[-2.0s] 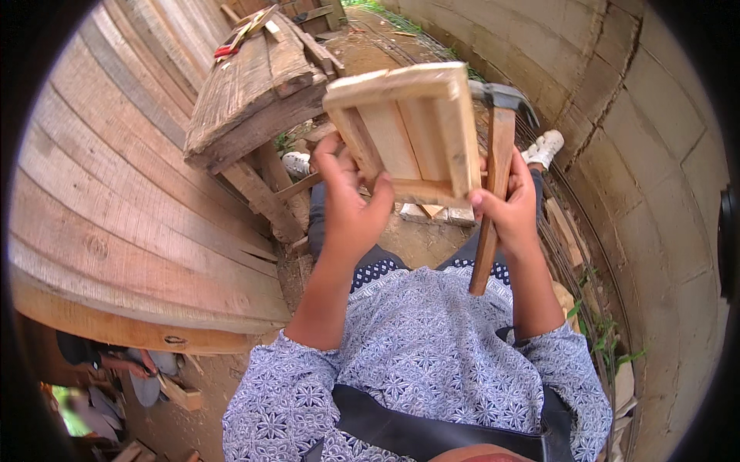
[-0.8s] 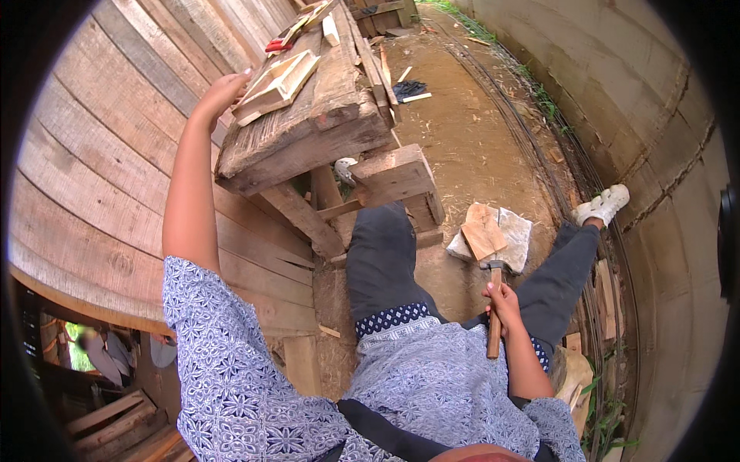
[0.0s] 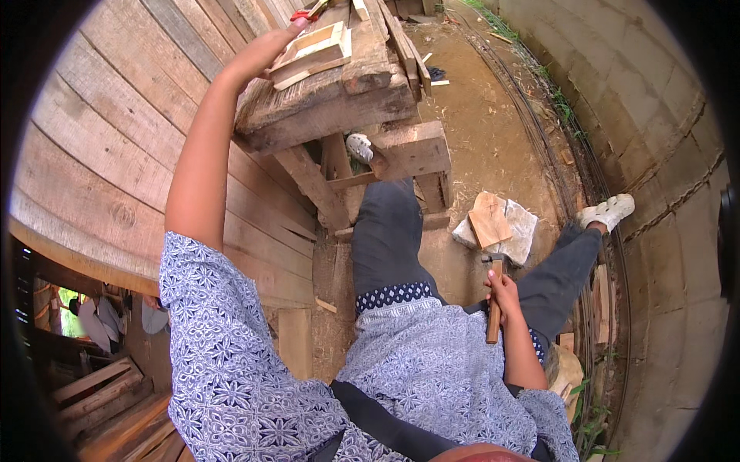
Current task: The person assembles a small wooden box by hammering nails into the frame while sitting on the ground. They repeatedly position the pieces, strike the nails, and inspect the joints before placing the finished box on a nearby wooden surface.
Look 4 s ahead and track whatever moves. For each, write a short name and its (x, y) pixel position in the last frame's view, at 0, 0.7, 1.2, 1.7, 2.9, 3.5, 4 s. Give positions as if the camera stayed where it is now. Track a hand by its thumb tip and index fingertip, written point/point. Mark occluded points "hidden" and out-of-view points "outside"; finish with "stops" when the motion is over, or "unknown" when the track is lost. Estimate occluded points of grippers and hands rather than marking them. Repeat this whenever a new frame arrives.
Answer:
small shallow wooden box: (310, 54) (319, 36) (319, 46) (333, 47) (486, 107) (466, 264) (473, 266)
claw hammer with wooden handle: (495, 293) (496, 295) (494, 295) (494, 295) (495, 296) (502, 292) (520, 304)
left hand: (305, 27)/(293, 37) (305, 31)/(302, 28) (310, 50)/(302, 52) (318, 58)/(314, 52) (370, 34)/(426, 35) (449, 251)/(452, 237) (458, 299)/(458, 265)
right hand: (490, 271)/(489, 277) (491, 270)/(490, 277) (489, 270)/(489, 278) (489, 271)/(488, 276) (489, 270)/(489, 275) (506, 266)/(497, 271) (523, 292)/(521, 271)

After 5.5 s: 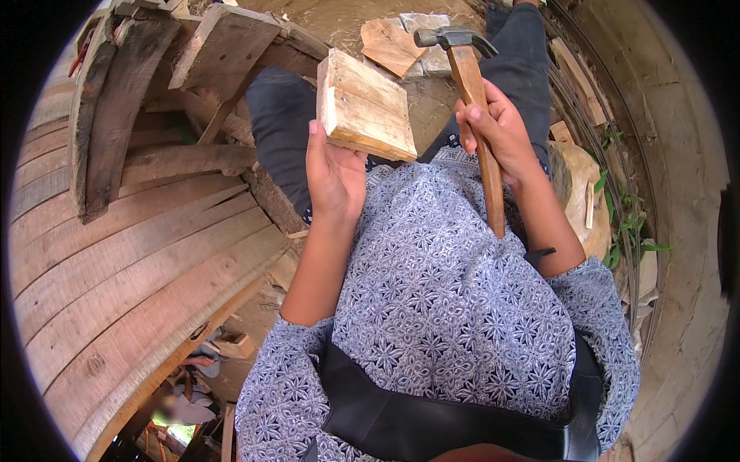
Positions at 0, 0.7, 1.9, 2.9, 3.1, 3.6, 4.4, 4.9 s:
small shallow wooden box: (365, 105) (348, 79) (389, 84) (400, 80) (403, 80) (394, 46) outside outside
claw hammer with wooden handle: (479, 121) (481, 126) (474, 151) (478, 151) (479, 151) (505, 109) hidden (506, 10)
left hand: (311, 123)/(337, 102) (344, 128)/(345, 113) (367, 92)/(353, 94) (390, 94)/(372, 96) (391, 94)/(384, 99) (372, 70)/(359, 60) outside (161, 41)/(137, 41)
right hand: (465, 106)/(458, 83) (466, 109)/(457, 87) (462, 121)/(459, 129) (467, 121)/(464, 129) (466, 121)/(463, 129) (490, 85)/(498, 80) unknown

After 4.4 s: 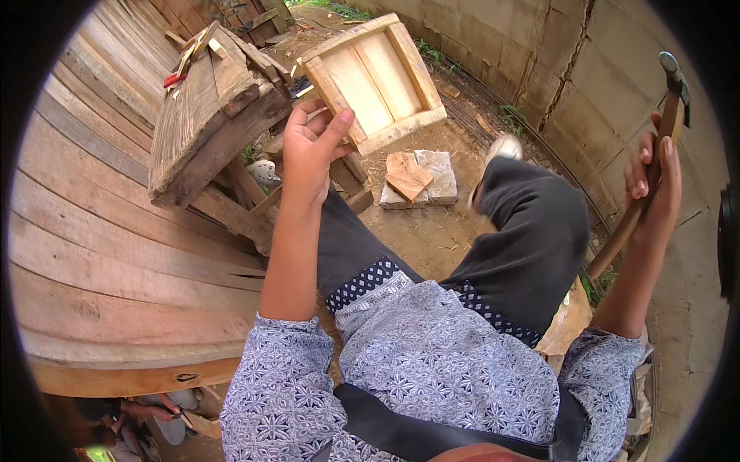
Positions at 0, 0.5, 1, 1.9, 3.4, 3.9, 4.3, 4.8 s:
small shallow wooden box: (372, 83) (286, 73) (244, 90) hidden (220, 132) (229, 144) (212, 125) (200, 109)
claw hammer with wooden handle: (653, 171) (489, 146) (439, 155) (432, 169) (515, 136) (661, 100) (558, 5) outside
left hand: (349, 111)/(333, 101) (278, 111)/(252, 98) (242, 119)/(229, 112) (159, 103)/(169, 102) (201, 154)/(196, 159) (221, 164)/(217, 184) (205, 152)/(189, 166) (234, 101)/(210, 110)
right hand: (663, 142)/(644, 117) (490, 99)/(485, 105) (432, 109)/(433, 117) (427, 120)/(429, 128) (499, 164)/(494, 174) (652, 153)/(661, 166) (573, 64)/(588, 76) (488, 18)/(508, 22)

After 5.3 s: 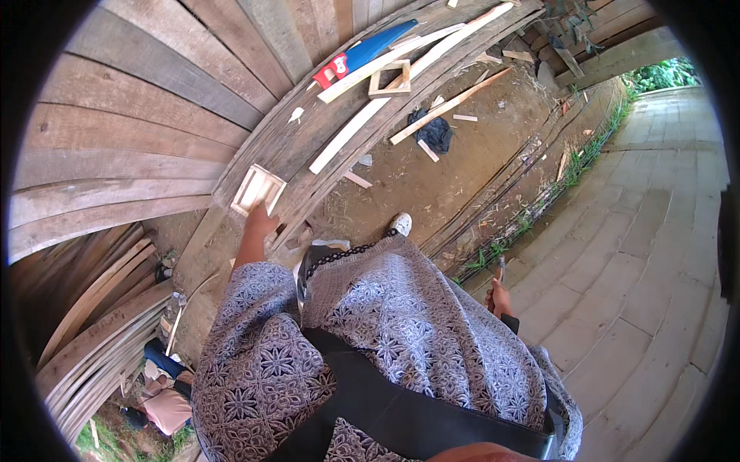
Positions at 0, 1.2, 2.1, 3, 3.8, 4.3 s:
small shallow wooden box: (259, 192) (259, 197) (253, 191) (429, 64) (443, 28) (447, 29)
claw hammer with wooden handle: (499, 281) hidden (467, 14) (469, 9) (469, 9) hidden
open square wooden frame: (390, 79) (390, 79) (390, 79) (390, 79) (383, 109) (388, 106)
left hand: (276, 217)/(261, 201) (277, 212)/(266, 202) (263, 211)/(254, 202) (434, 79)/(437, 67) (380, 115)/(363, 138) (392, 111)/(387, 122)
right hand: (492, 277)/(488, 288) (493, 249)/(492, 260) (469, 29)/(475, 38) (459, 58)/(449, 72) (450, 17)/(453, 22) (451, 11)/(458, 16)

